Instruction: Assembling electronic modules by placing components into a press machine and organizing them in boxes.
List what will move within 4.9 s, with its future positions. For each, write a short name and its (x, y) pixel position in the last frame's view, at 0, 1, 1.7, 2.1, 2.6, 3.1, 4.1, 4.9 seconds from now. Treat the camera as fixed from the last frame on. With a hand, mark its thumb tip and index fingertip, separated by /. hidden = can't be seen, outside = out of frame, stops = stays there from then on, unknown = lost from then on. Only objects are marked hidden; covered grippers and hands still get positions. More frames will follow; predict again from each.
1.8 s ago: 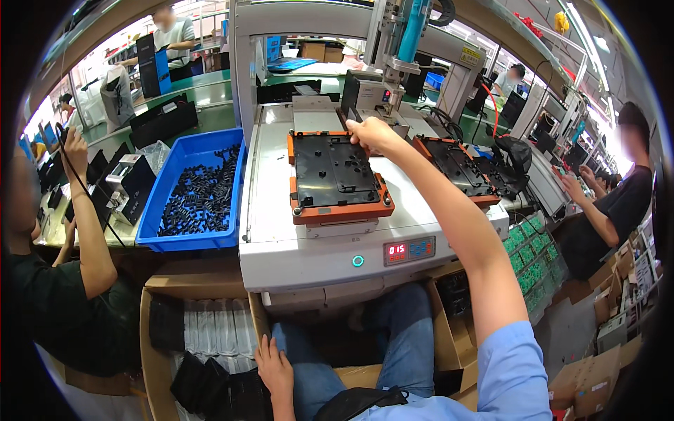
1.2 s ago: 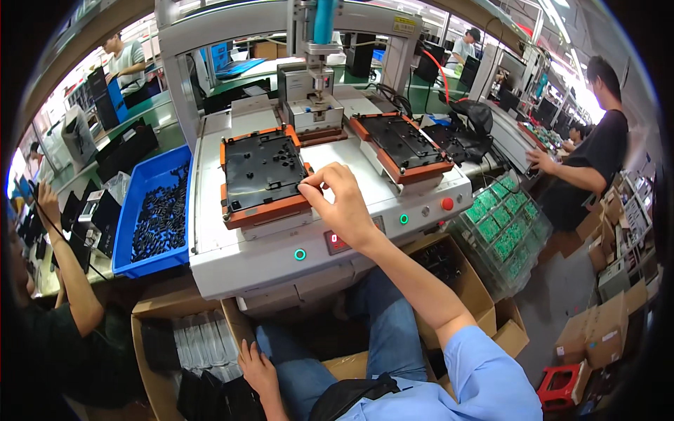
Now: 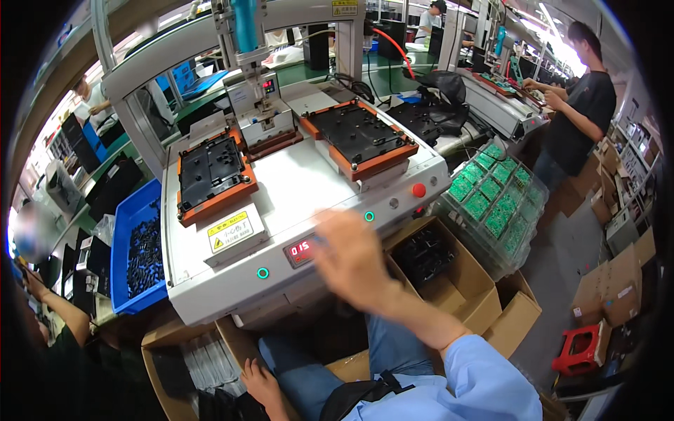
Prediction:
black plastic housing panel: (356, 131) (356, 131) (356, 131) (361, 131) (395, 74) (418, 113) hidden hidden
ribbed black plastic housing panel: hidden hidden hidden hidden hidden hidden (180, 374) (229, 399)
left hand: (261, 371)/(254, 363) (261, 370)/(254, 363) (261, 369)/(254, 360) (260, 371)/(252, 363) (261, 372)/(254, 366) (253, 372)/(237, 363) (184, 387)/(185, 390) (202, 405)/(205, 395)
right hand: (317, 248)/(318, 218) (347, 99)/(360, 107) (360, 128)/(375, 131) (369, 134)/(374, 137) (403, 72)/(408, 65) (439, 106)/(443, 104) (368, 353)/(365, 351) (438, 252)/(434, 244)

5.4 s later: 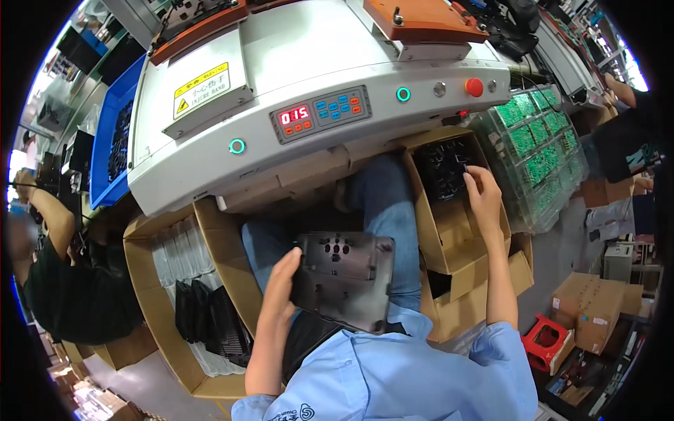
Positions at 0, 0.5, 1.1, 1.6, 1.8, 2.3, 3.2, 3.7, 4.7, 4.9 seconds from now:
ribbed black plastic housing panel: (342, 279) (285, 271) (302, 279) (324, 241) (312, 246) (305, 258) (320, 263) (319, 271) (465, 87) outside
small black button insert: (463, 167) (311, 245) (319, 236) (323, 231) (325, 229) (324, 238) hidden hidden hidden hidden
flat dark cover plate: hidden hidden hidden (448, 227) hidden hidden (346, 252) (346, 268) hidden hidden
left hand: (300, 250)/(312, 252) (339, 319)/(346, 306) (342, 280)/(366, 294) (309, 257)/(306, 238) (290, 254)/(295, 242) (290, 265)/(284, 248) (309, 259)/(309, 245) (307, 265)/(308, 248) (240, 250)/(249, 241) (222, 258)/(204, 246)
right hand: (468, 177)/(468, 171) (329, 254)/(328, 242) (325, 255)/(321, 243) (358, 229)/(357, 221) (422, 217)/(416, 221) (427, 222)/(428, 223) (374, 274)/(354, 266) (369, 312)/(335, 280) (524, 70)/(504, 49) outside

